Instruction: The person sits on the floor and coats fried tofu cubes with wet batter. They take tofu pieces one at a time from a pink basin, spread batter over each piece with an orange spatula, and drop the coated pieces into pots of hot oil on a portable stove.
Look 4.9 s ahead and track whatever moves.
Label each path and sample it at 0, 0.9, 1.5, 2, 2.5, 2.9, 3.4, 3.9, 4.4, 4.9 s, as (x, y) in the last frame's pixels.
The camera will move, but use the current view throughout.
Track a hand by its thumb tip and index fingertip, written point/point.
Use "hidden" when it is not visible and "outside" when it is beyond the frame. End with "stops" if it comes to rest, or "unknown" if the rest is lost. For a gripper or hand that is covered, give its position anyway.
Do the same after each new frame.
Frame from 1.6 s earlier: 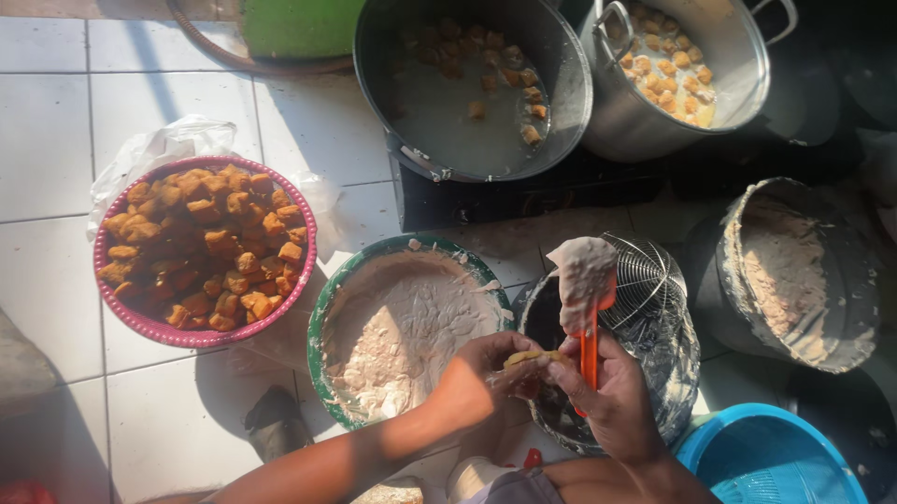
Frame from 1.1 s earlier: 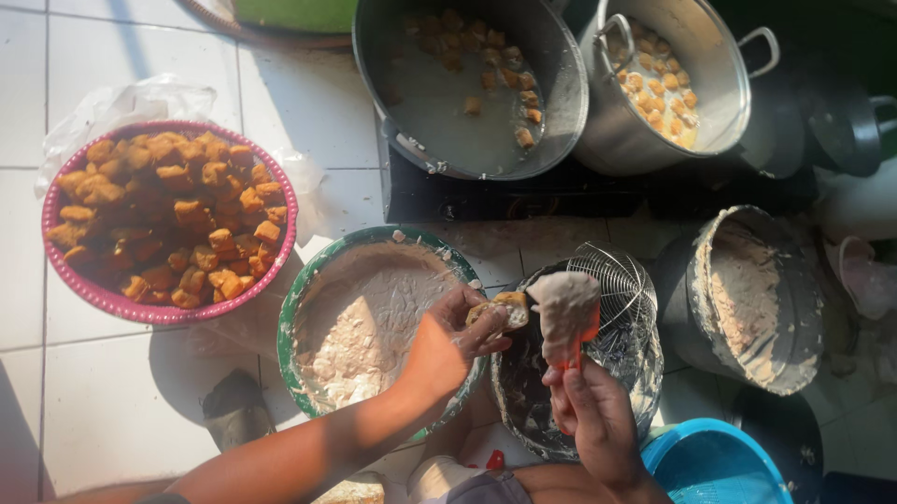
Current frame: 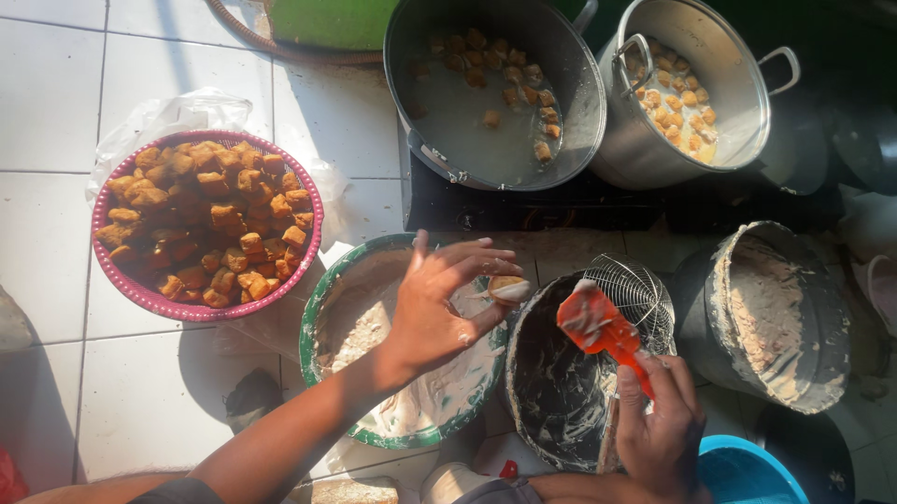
orange plastic spatula: (614, 336) (601, 354) (509, 383) (398, 418) (438, 416) (493, 383) (471, 383) (490, 344) (497, 353) (506, 352)
fried tofu cube: (507, 288) (464, 209) hidden hidden hidden hidden hidden hidden hidden hidden
fried tofu cube: hidden hidden hidden hidden hidden hidden hidden (431, 342) (461, 372) (467, 377)
left hand: (505, 312)/(509, 270) (472, 217)/(477, 212) (261, 217)/(245, 176) (205, 329)/(213, 303) (195, 276)/(179, 273) (206, 271)/(190, 254) (200, 256)/(184, 233) (414, 350)/(421, 336) (456, 386)/(462, 363) (447, 403)/(455, 383)
right hand: (618, 369)/(627, 353) (621, 385)/(583, 382) (539, 408)/(518, 416) (414, 425)/(407, 424) (460, 434)/(448, 439) (508, 408)/(492, 406) (482, 410)/(470, 407) (447, 386)/(460, 366) (454, 392)/(458, 363) (474, 395)/(476, 373)

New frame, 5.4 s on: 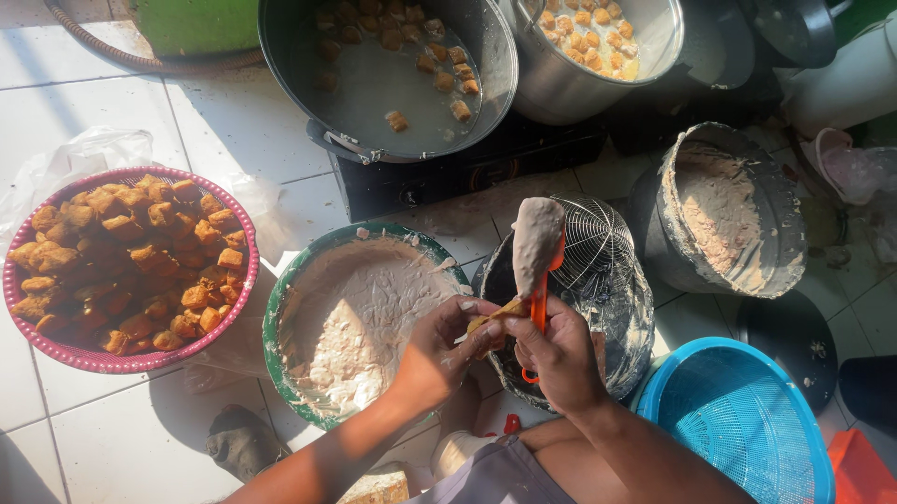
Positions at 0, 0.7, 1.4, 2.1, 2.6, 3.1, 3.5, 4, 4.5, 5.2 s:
orange plastic spatula: (538, 283) (491, 283) (500, 280) (488, 293) (489, 303) (377, 368) (361, 400) (435, 349) (423, 330) (467, 281)
fried tofu cube: (502, 316) (455, 283) (376, 250) (378, 269) (354, 117) hidden hidden hidden hidden hidden
left hand: (494, 329)/(495, 317) (456, 296)/(445, 252) (390, 267)/(371, 215) (397, 273)/(375, 249) (278, 155)/(256, 110) (138, 320)/(137, 286) (132, 320)/(130, 290) (132, 314)/(123, 297) (166, 288)/(166, 269) (424, 348)/(421, 310)
right hand: (512, 321)/(507, 316) (511, 312)/(488, 310) (513, 302)/(517, 291) (505, 311)/(478, 323) (506, 312)/(476, 332) (402, 368)/(403, 368) (389, 395)/(384, 402) (457, 361)/(450, 372) (438, 346)/(428, 352) (442, 326)/(444, 312)

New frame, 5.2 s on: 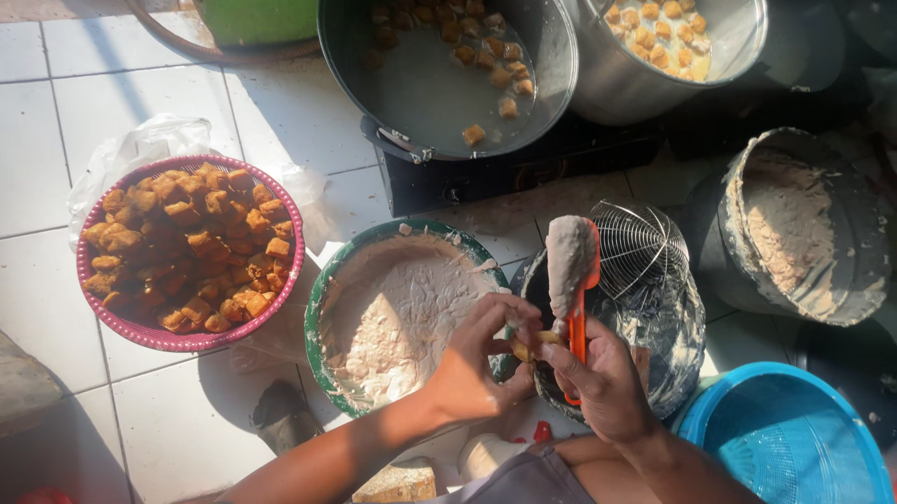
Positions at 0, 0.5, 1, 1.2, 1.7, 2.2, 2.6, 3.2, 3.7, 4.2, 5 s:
orange plastic spatula: (576, 301) (583, 294) (542, 321) (549, 319) (578, 319) (561, 344) (570, 318) (649, 316) (454, 381) (433, 397) (517, 355)
fried tofu cube: (534, 343) (523, 335) (488, 291) (508, 308) (507, 292) (479, 297) (456, 264) (504, 132) stops
left hand: (532, 369)/(532, 330) (524, 339)/(534, 333) (494, 308)/(494, 283) (497, 323)/(496, 267) (511, 341)/(512, 286) (495, 326)/(498, 302) (466, 288)/(465, 275) (449, 150)/(442, 140) (180, 267)/(170, 280) (233, 284)/(209, 273) (249, 277)/(233, 266)
right hand: (549, 347)/(546, 330) (552, 340)/(554, 330) (558, 351)/(526, 351) (562, 346)/(547, 330) (595, 348)/(599, 330) (579, 378)/(572, 358) (590, 343)/(560, 353) (665, 336)/(622, 343) (481, 378)/(477, 372) (456, 393)/(447, 392) (535, 371)/(524, 368)

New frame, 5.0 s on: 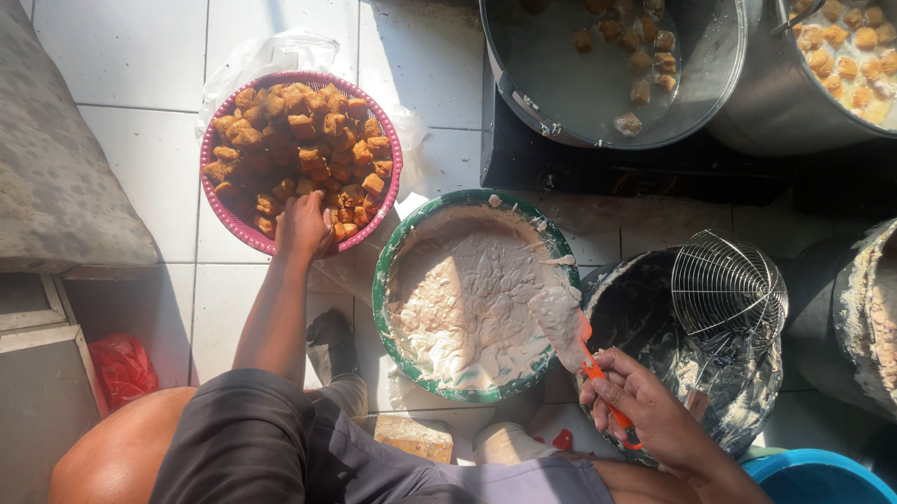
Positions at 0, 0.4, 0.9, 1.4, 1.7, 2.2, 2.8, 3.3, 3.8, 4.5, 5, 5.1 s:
orange plastic spatula: (583, 357) (574, 352) (599, 347) (640, 328) (637, 333) (637, 341) (684, 339) (680, 339) (691, 347) (635, 347) (688, 335) (678, 334)
fried tofu cube: hidden hidden hidden (597, 349) (588, 348) (603, 367) (616, 359) (613, 353) (603, 360) (606, 346) (628, 345) (606, 345)
left hand: (337, 202)/(326, 187) (349, 211)/(328, 190) (350, 180)/(335, 175) (593, 360)/(610, 323) (584, 357)/(584, 330) (591, 362)/(596, 344) (586, 365)/(601, 332) (596, 367)/(603, 346) (598, 357)/(596, 351) (614, 371)/(627, 316) (606, 389)/(623, 295) (607, 370)/(619, 292)
right hand: (599, 379)/(586, 373) (586, 376)/(576, 365) (592, 374)/(579, 360) (600, 364)/(599, 339) (586, 368)/(594, 346) (583, 382)/(589, 344) (641, 369)/(637, 357) (630, 368)/(635, 359) (634, 378)/(639, 364) (647, 378)/(618, 357) (688, 367)/(694, 346) (687, 372)/(696, 354)

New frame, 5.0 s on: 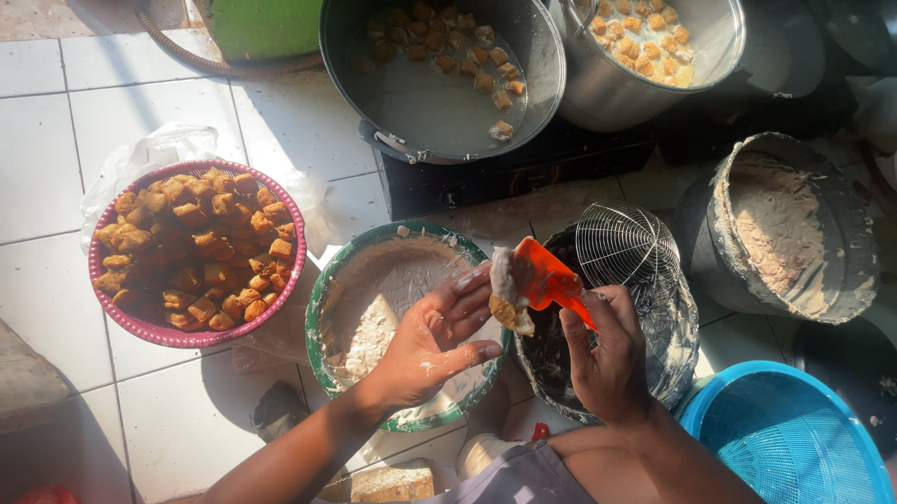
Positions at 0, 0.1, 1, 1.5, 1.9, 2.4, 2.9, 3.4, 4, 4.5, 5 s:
orange plastic spatula: (558, 286) (551, 288) (626, 275) (606, 282) (451, 368) (400, 384) (494, 348) (521, 329) (505, 285) (504, 299) (482, 310)
fried tofu cube: hidden hidden hidden hidden hidden hidden hidden hidden (472, 319) (464, 337) (435, 307)
left hand: (494, 351)/(493, 269) (492, 335)/(491, 268) (446, 274)/(439, 253) (303, 144)/(266, 95) (170, 301)/(174, 282) (156, 300)/(158, 281) (202, 277)/(189, 262) (209, 253)/(210, 265) (467, 317)/(479, 310) (456, 322)/(451, 342) (436, 322)/(436, 305)
right hand: (563, 312)/(567, 294) (565, 317)/(570, 299) (627, 307)/(610, 296) (617, 301)/(582, 310) (492, 371)/(482, 361) (428, 385)/(422, 385) (512, 359)/(506, 358) (532, 347)/(522, 340) (473, 335)/(479, 300) (482, 334)/(486, 333) (496, 342)/(473, 347)

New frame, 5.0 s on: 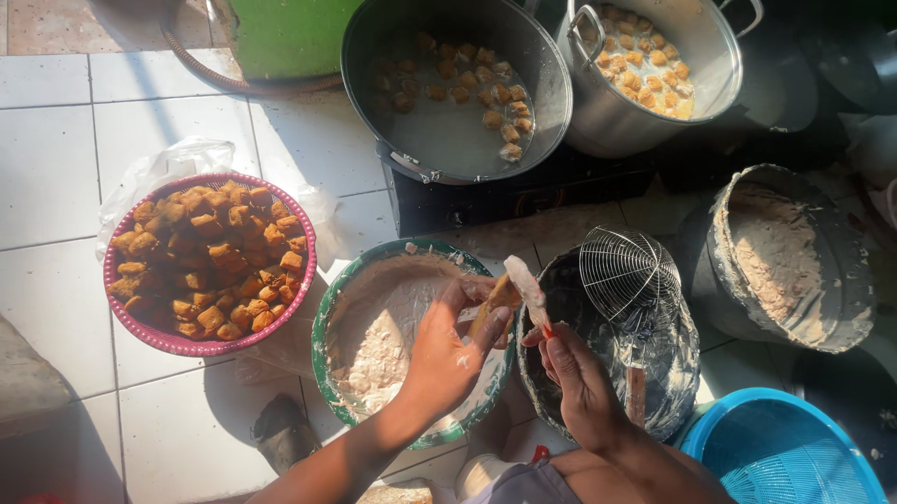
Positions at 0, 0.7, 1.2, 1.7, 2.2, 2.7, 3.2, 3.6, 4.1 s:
orange plastic spatula: (537, 308) (542, 294) (514, 316) (554, 279) (618, 292) (500, 340) (410, 400) (471, 368) (534, 339)
fried tofu cube: (495, 301) (488, 295) (439, 266) (441, 281) hidden hidden hidden hidden hidden
left hand: (498, 316)/(494, 299) (491, 321)/(477, 252) (428, 276)/(444, 233) (452, 300)/(457, 282) (521, 188)/(490, 164) unknown
right hand: (554, 340)/(526, 347) (553, 319)/(564, 304) (534, 335)/(541, 320) (573, 311)/(548, 318) (629, 313)/(594, 313) (521, 359)/(511, 346) (425, 406)/(409, 405) (489, 381)/(482, 382) (551, 358)/(539, 353)

